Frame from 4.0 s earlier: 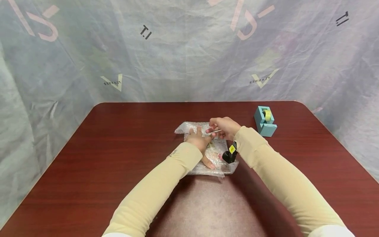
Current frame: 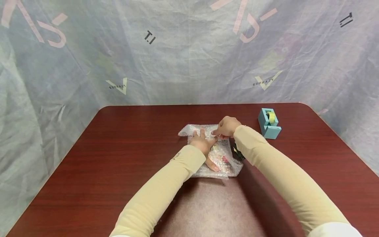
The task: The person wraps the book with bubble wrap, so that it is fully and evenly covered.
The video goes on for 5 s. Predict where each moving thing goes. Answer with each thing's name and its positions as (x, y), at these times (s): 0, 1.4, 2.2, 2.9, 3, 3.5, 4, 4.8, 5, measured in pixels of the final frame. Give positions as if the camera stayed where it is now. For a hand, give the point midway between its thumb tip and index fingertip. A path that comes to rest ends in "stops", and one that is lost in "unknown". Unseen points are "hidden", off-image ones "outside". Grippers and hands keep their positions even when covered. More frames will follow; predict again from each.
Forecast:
right hand: (217, 136) (216, 138) (223, 152) (222, 152) (220, 152) (216, 145) (215, 147) (216, 150) (215, 151)

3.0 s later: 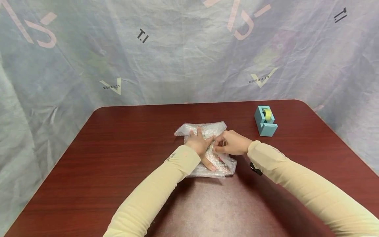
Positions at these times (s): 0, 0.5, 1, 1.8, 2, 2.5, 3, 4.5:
right hand: (217, 152) (212, 144) (212, 147) (212, 150) (212, 150) (212, 150) (212, 153) (217, 148)

